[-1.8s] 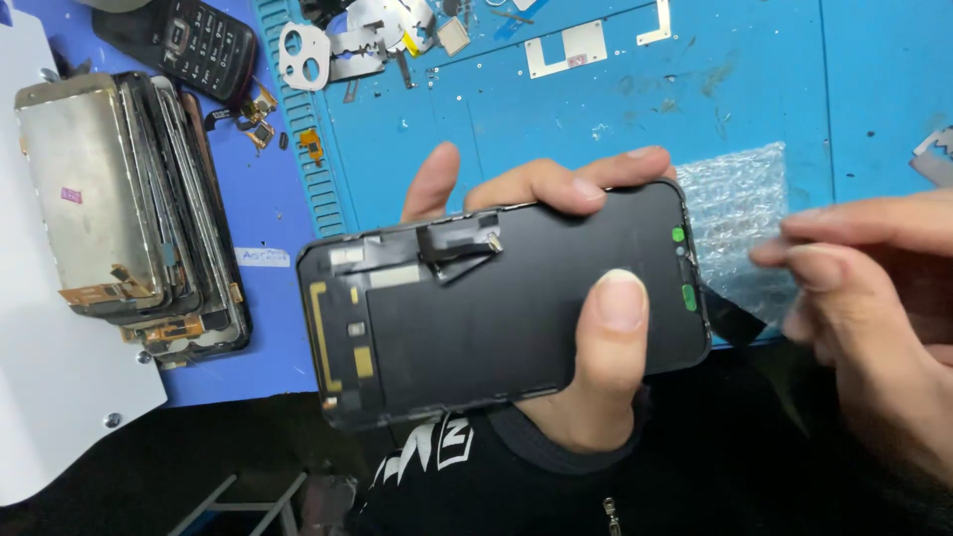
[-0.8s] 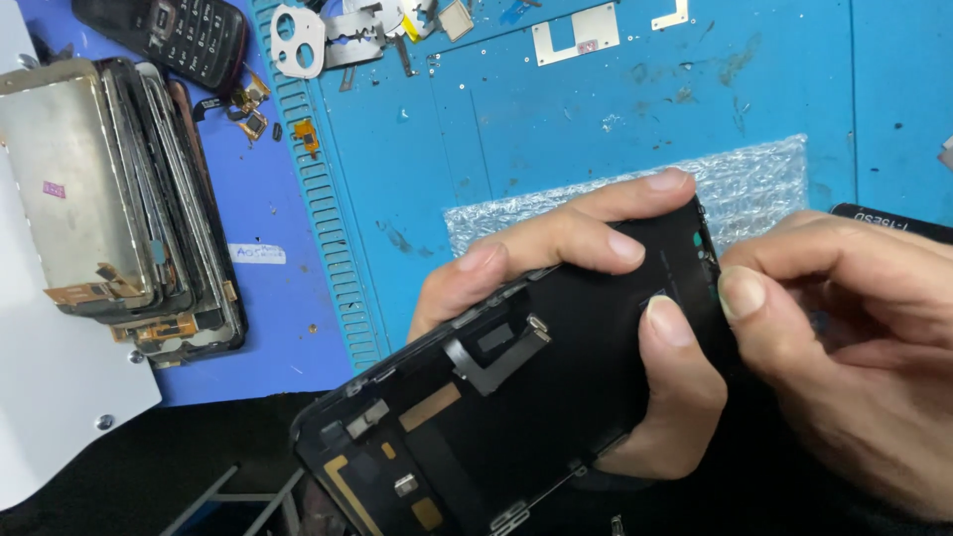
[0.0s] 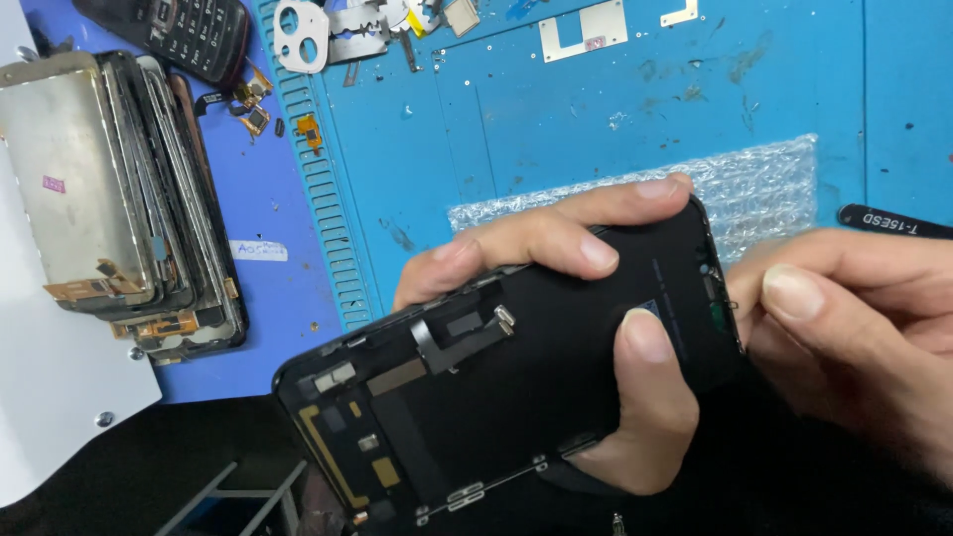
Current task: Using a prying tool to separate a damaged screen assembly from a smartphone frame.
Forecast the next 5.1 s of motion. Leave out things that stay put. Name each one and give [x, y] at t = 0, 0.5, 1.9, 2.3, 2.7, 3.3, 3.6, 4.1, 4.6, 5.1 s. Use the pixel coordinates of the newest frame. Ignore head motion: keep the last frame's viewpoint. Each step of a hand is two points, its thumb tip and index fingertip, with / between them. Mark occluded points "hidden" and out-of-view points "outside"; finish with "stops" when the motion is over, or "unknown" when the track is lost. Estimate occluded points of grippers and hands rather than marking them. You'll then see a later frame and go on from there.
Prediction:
cracked black phone screen assembly: [514, 365] [532, 381] [512, 314] [506, 337] [533, 406] [559, 418] [554, 410] [541, 399] [504, 300] [472, 290]
left hand: [671, 295]/[527, 253] [707, 338]/[622, 312] [645, 294]/[522, 228] [660, 293]/[531, 242] [693, 285]/[540, 284] [720, 268]/[579, 290] [705, 288]/[558, 296] [681, 294]/[522, 293] [630, 271]/[513, 211] [579, 265]/[457, 170]
right hand: [790, 298]/[756, 312] [764, 345]/[764, 328] [752, 316]/[731, 300] [744, 302]/[727, 288] [725, 303]/[720, 265] [701, 323]/[721, 268] [722, 283]/[729, 261] [748, 271]/[729, 251] [803, 269]/[794, 230] [843, 241]/[851, 217]

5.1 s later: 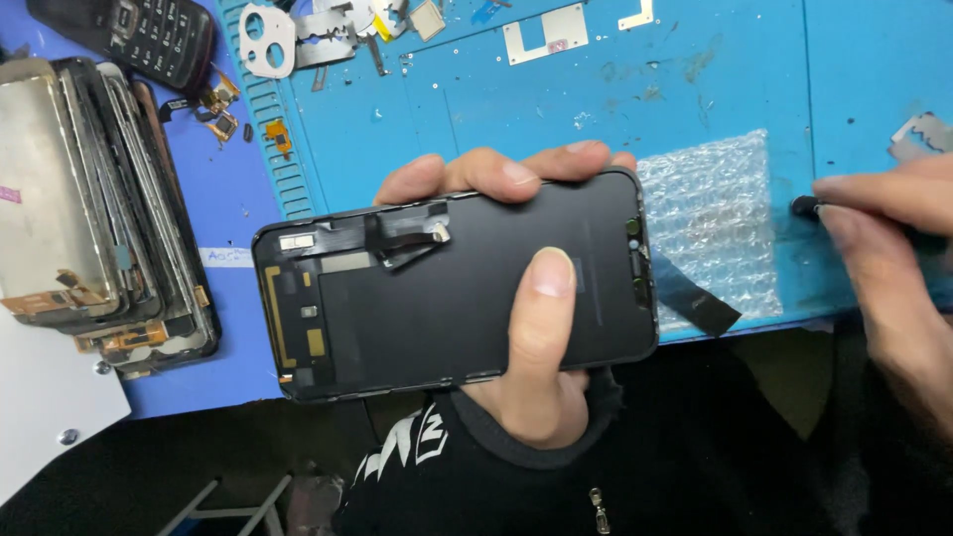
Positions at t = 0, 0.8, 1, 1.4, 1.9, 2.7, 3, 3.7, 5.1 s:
cracked black phone screen assembly: [454, 287] [452, 288] [473, 282] [470, 283] [478, 280] [469, 288] [473, 287] [477, 281] [523, 232]
left hand: [558, 261]/[437, 169] [543, 263]/[455, 182] [552, 260]/[477, 185] [546, 255]/[473, 183] [558, 260]/[490, 187] [562, 264]/[486, 200] [570, 263]/[494, 204] [567, 254]/[495, 188] [415, 281]/[476, 46]
right hand: [814, 237]/[821, 214] [720, 292]/[698, 282] [716, 299]/[696, 286] [716, 307]/[690, 308] [721, 304]/[695, 305] [718, 294]/[698, 292] [718, 294]/[696, 293] [714, 299]/[695, 297] [776, 314]/[785, 266]

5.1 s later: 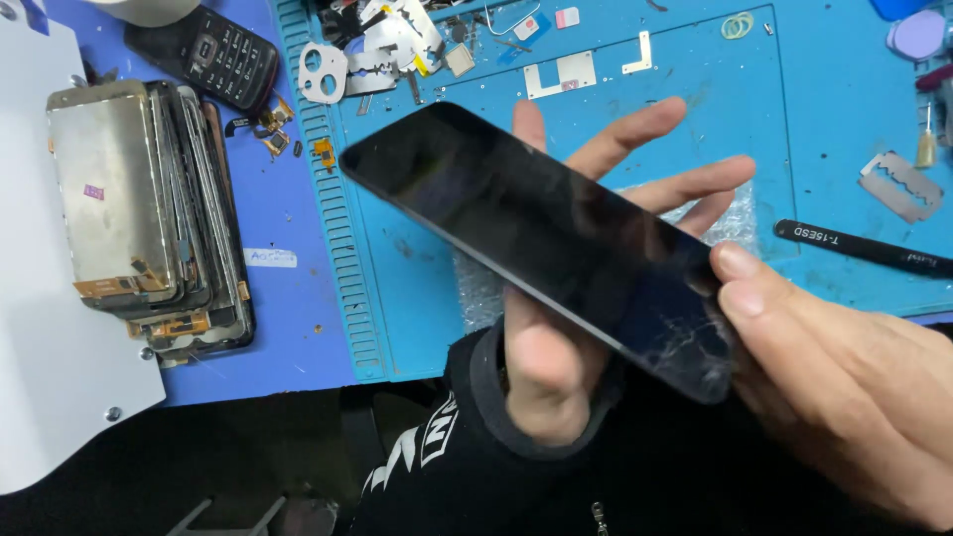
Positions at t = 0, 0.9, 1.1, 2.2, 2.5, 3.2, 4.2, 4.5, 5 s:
cracked black phone screen assembly: [543, 246] [485, 231] [458, 280] [450, 395] [455, 410] [472, 428] [468, 431] [477, 433] [478, 435]
small dark blue pry pick: hidden [770, 288] [720, 304] [659, 264] [651, 268] [646, 286] [643, 285] [657, 276] [652, 289]
left hand: [469, 275]/[506, 90] [455, 252]/[543, 164] [490, 277]/[504, 185] [549, 287]/[489, 244] [559, 297]/[495, 255] [579, 334]/[524, 287] [597, 332]/[513, 298] [617, 348]/[537, 316] [600, 341]/[532, 317]
right hand: [762, 323]/[767, 280] [781, 296]/[730, 253] [734, 291]/[726, 266] [664, 273]/[665, 279] [656, 279]/[658, 275] [654, 288]/[658, 284] [651, 294]/[660, 289] [668, 285]/[679, 275] [652, 298]/[673, 296]

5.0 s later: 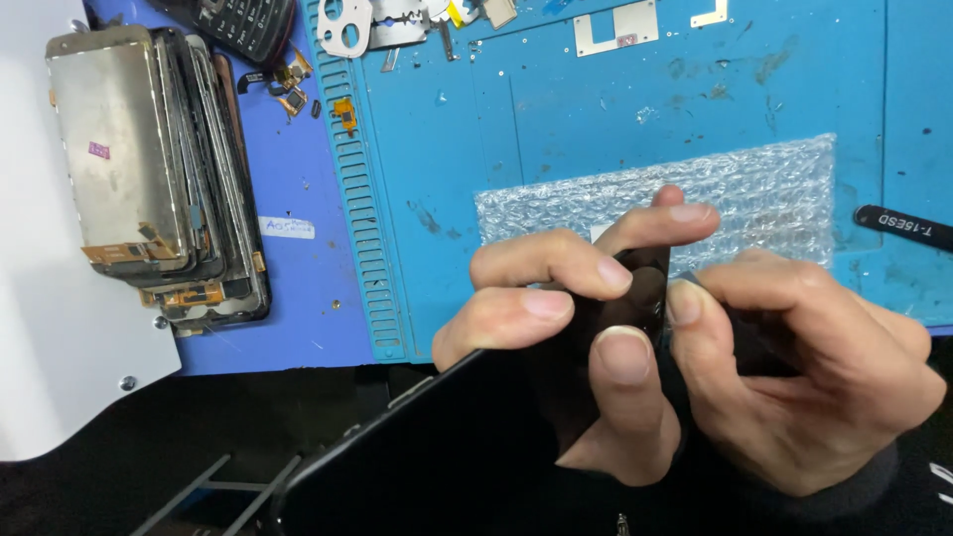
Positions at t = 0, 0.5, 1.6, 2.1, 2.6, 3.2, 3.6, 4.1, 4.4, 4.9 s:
cracked black phone screen assembly: [491, 439] [486, 441] [477, 430] [511, 454] [419, 414] [424, 416] [430, 413] [430, 425] [421, 414] [437, 419]
small dark blue pry pick: [685, 280] [688, 275] [696, 277] [681, 272] [638, 275] [652, 269] [656, 265] [659, 273] [645, 275] [653, 260]
left hand: [633, 338]/[554, 308] [642, 332]/[551, 308] [647, 326]/[533, 280] [659, 370]/[568, 321] [411, 507]/[541, 270] [463, 472]/[544, 253] [489, 450]/[556, 257] [496, 436]/[547, 268] [484, 413]/[537, 267] [501, 409]/[547, 252]
right hand: [684, 289]/[709, 288] [692, 282]/[710, 287] [719, 291]/[701, 273] [678, 288]/[686, 285] [634, 275]/[641, 291] [651, 268]/[653, 285] [655, 265]/[656, 281] [656, 277]/[661, 288] [641, 278]/[642, 294] [653, 257]/[650, 278]

